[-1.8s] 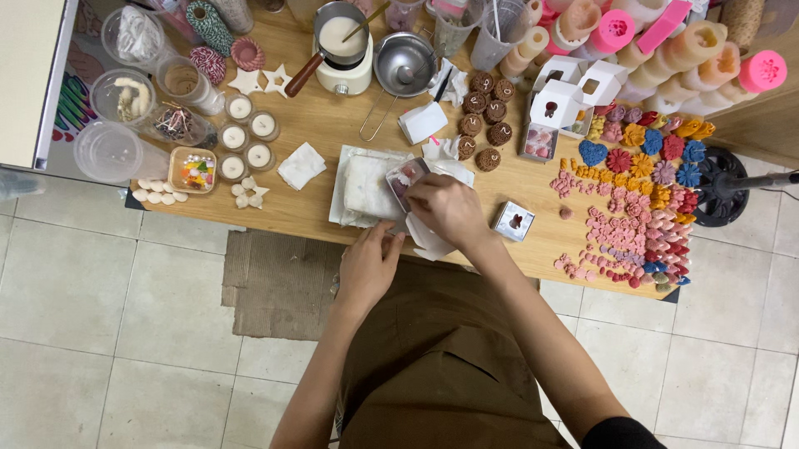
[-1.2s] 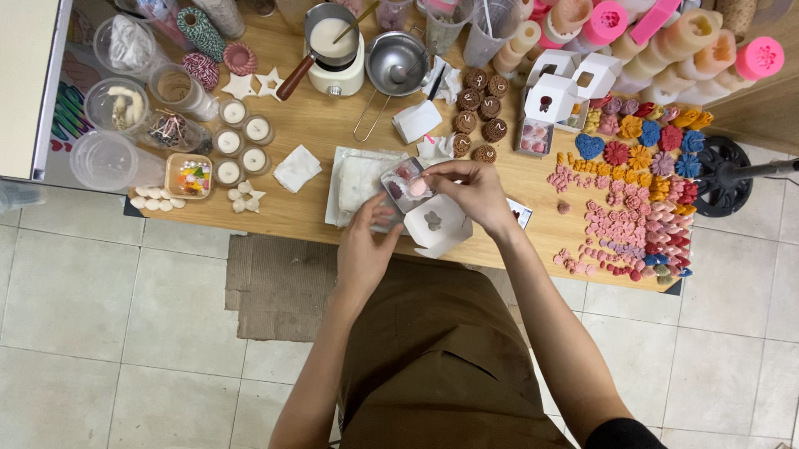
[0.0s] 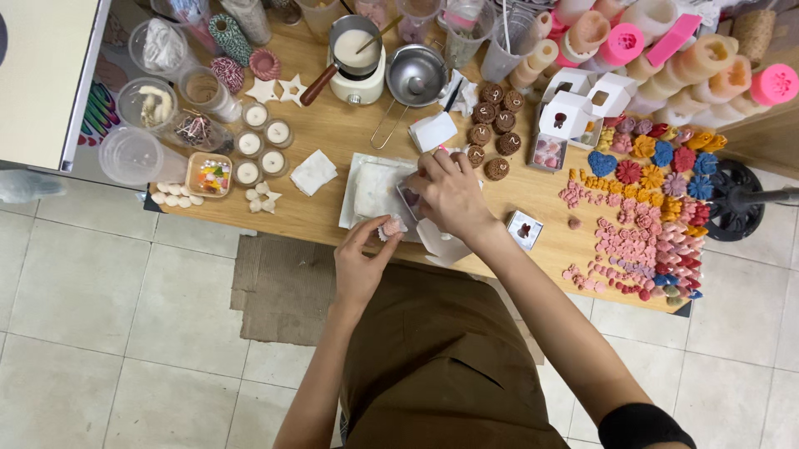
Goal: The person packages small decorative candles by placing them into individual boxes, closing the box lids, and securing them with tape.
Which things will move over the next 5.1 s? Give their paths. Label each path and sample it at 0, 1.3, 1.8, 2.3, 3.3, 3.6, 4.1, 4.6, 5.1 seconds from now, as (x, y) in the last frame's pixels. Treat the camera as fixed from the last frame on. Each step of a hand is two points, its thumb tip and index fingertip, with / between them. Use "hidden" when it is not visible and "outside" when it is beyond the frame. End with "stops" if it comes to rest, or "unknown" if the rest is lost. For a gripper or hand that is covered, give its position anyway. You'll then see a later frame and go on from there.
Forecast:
small pale pink candle: (391, 228) (409, 204) (430, 203) (409, 204) (379, 216) (382, 214) (407, 203) (420, 194) (411, 184)
small purple candle: hidden (527, 201) (508, 198) (497, 202) stops
small rose-red candle: (417, 185) (417, 185) (417, 185) (417, 185) (424, 185) (421, 179) (485, 160) (542, 206) (544, 202)
left hand: (399, 236)/(387, 216) (417, 212)/(405, 196) (439, 212)/(428, 198) (420, 214)/(407, 200) (390, 224)/(375, 210) (392, 223)/(379, 210) (414, 212)/(406, 195) (426, 205)/(418, 190) (418, 192)/(408, 177)
right hand: (426, 208)/(410, 186) (519, 207)/(524, 196) (500, 204)/(510, 196) (491, 210)/(500, 191) (422, 197)/(427, 172) (418, 194)/(432, 172) (479, 173)/(499, 156) (534, 206)/(548, 204) (516, 177)/(524, 165)

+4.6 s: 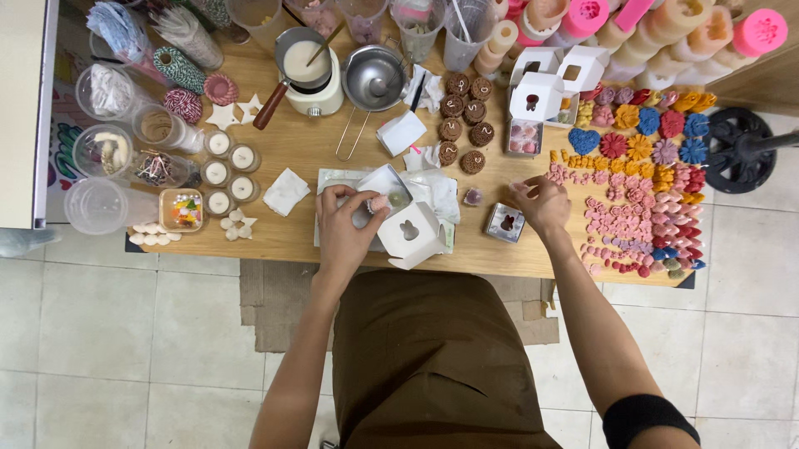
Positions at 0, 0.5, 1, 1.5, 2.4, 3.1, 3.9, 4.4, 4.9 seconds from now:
white gift box with bunny window: (396, 207) (396, 207) (401, 201) (397, 200) (409, 193) (409, 193) (392, 192) (367, 199) (363, 206)
small pale pink candle: (378, 202) (365, 194) (365, 205) (377, 232) (376, 226) (394, 207) (400, 241) (375, 247) (375, 256)
small green candle: (397, 198) (397, 198) (397, 198) (397, 198) (408, 213) (431, 202) (429, 194) (422, 206) (414, 208)
left hand: (386, 212)/(376, 197) (374, 201)/(363, 187) (373, 215)/(362, 203) (380, 244)/(377, 225) (381, 237)/(378, 219) (402, 216)/(398, 197) (402, 251)/(399, 231) (380, 255)/(375, 239) (378, 270)/(375, 251)
right hand: (512, 191)/(527, 186) (478, 168)/(488, 154) (436, 181)/(437, 147) (410, 198)/(419, 182) (407, 224)/(408, 206) (433, 217)/(436, 197) (428, 207)/(439, 191) (417, 214)/(429, 198) (448, 218)/(413, 194)

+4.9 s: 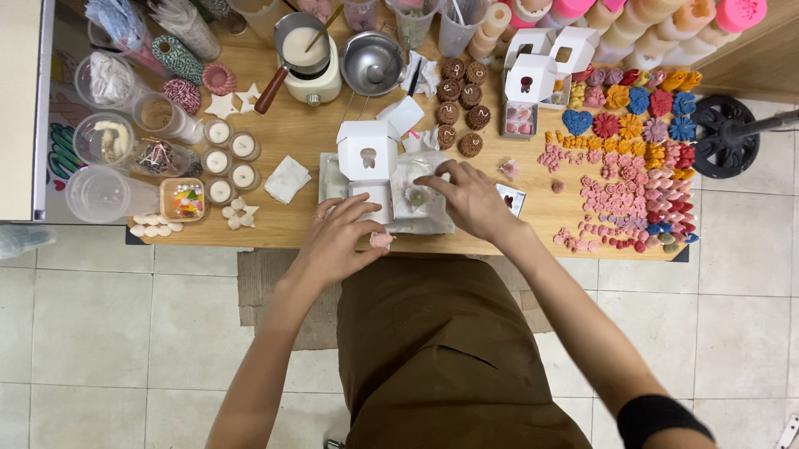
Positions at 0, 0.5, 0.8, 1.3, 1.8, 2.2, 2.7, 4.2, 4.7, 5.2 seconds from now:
small pale pink candle: (381, 239) (351, 205) (362, 197) (350, 189) (358, 190) (364, 194) (363, 198) (366, 187) stops
small green candle: (417, 196) (412, 190) (416, 193) (381, 186) (386, 190) (385, 189) (383, 190) (385, 183) stops
left hand: (384, 253)/(380, 235) (357, 217)/(348, 200) (369, 209)/(362, 194) (354, 202)/(348, 181) (363, 202)/(362, 180) (368, 206)/(367, 186) (371, 209)/(364, 189) (363, 203)/(350, 189) (366, 200)/(356, 187) (367, 198)/(360, 188)
right hand: (451, 203)/(417, 179) (434, 200)/(414, 188) (426, 206)/(417, 188) (387, 199)/(380, 175) (391, 201)/(386, 181) (391, 201)/(385, 181) (389, 200)/(384, 182) (394, 197)/(392, 175) (396, 191)/(396, 186) (395, 192)/(393, 185)

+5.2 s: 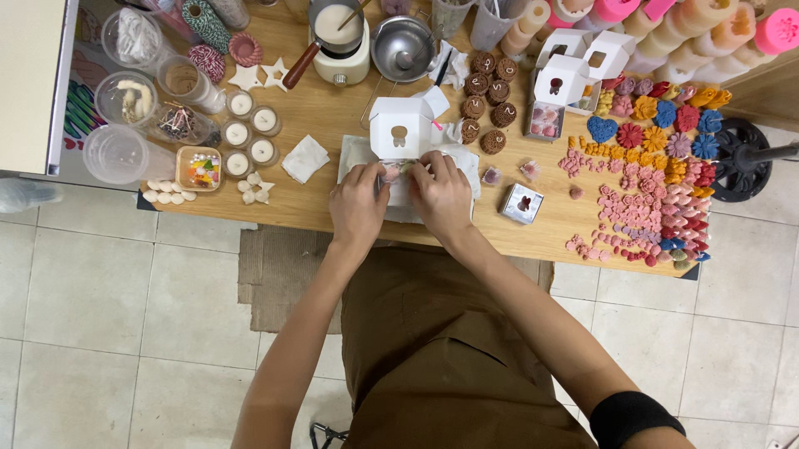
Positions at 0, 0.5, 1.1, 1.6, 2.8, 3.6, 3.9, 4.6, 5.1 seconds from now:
small purple candle: (492, 176) (492, 176) (492, 176) (492, 176) (513, 178) (500, 177) (454, 196) (430, 209) (414, 208)
small rose-red candle: (529, 168) (529, 168) (529, 168) hidden hidden (526, 184) (489, 200) (456, 209) (437, 206)
left hand: (387, 185)/(381, 174) (387, 187)/(372, 162) (393, 210)/(368, 192) (482, 260)/(488, 239) (507, 188)/(511, 172) (496, 194)/(496, 150) (454, 210)/(453, 168) (427, 221)/(425, 178) (413, 218)/(412, 179)
right hand: (417, 181)/(415, 174) (427, 179)/(443, 158) (502, 202)/(513, 178) (501, 191)/(521, 163) (532, 189)/(524, 172) (519, 199)/(524, 169) (484, 218)/(486, 186) (455, 225)/(450, 197) (436, 218)/(431, 195)

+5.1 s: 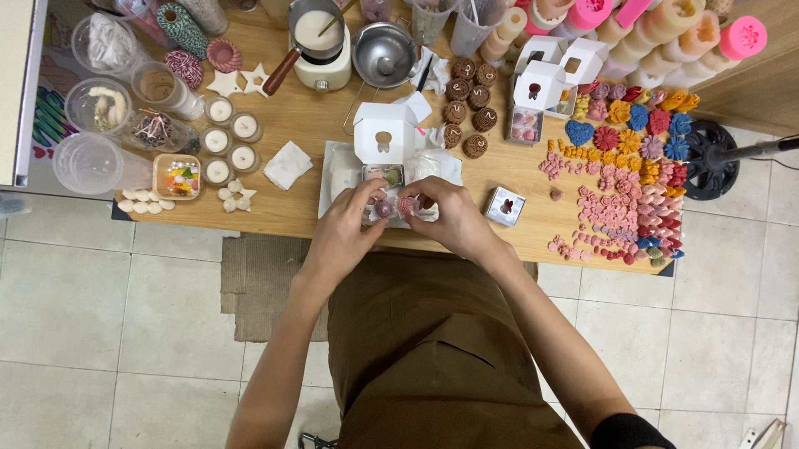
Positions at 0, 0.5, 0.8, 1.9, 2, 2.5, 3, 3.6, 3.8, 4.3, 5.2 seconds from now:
white gift box with bunny window: (383, 176) (383, 176) (383, 176) (386, 177) (386, 178) (388, 184) (388, 182) (384, 189) (384, 188) (386, 198) (388, 199)
left hand: (386, 218)/(383, 180) (371, 209)/(376, 187) (372, 213)/(380, 190) (373, 205)/(382, 195) (370, 205)/(381, 194) (375, 216)/(369, 191) (356, 174)/(352, 162) (365, 168)/(355, 164) (364, 168)/(353, 152) (372, 188)/(367, 173) (375, 206)/(369, 186)
right hand: (408, 218)/(402, 195) (412, 210)/(405, 190) (407, 212)/(400, 192) (400, 199)/(399, 194) (400, 200)/(398, 192) (419, 211)/(416, 186) (430, 147)/(440, 118) (412, 169)/(416, 167) (411, 173)/(415, 168) (401, 207)/(405, 175) (404, 228)/(407, 193)

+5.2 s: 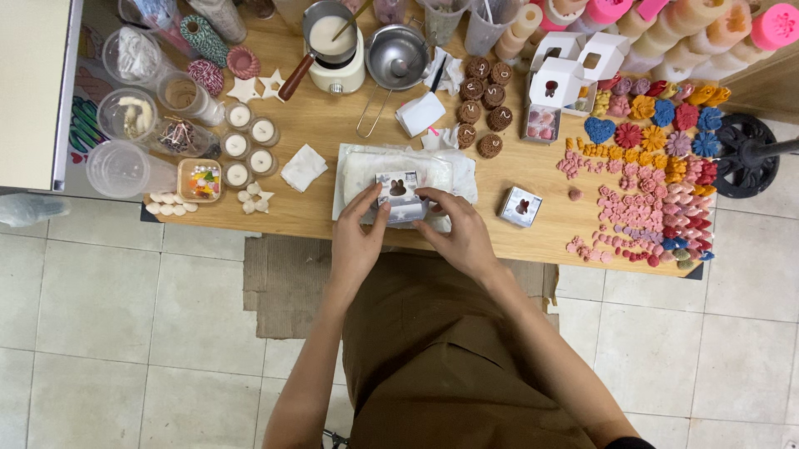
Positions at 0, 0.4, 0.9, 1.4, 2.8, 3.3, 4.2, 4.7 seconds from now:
white gift box with bunny window: (401, 197) (399, 199) (401, 197) (406, 189) (408, 187) (413, 191) (501, 235) (524, 208)
left hand: (387, 204)/(382, 184) (387, 210)/(380, 188) (392, 209)/(377, 181) (405, 205)/(376, 176) (410, 206)/(380, 177) (409, 216)/(405, 162) (472, 265)/(491, 205) (449, 269)/(448, 224)
right hand: (416, 226)/(419, 191) (420, 227)/(421, 199) (422, 218)/(426, 193) (417, 220)/(426, 169) (413, 217)/(454, 161) (445, 202)/(460, 166) (502, 261)/(535, 202) (508, 211)/(559, 199)

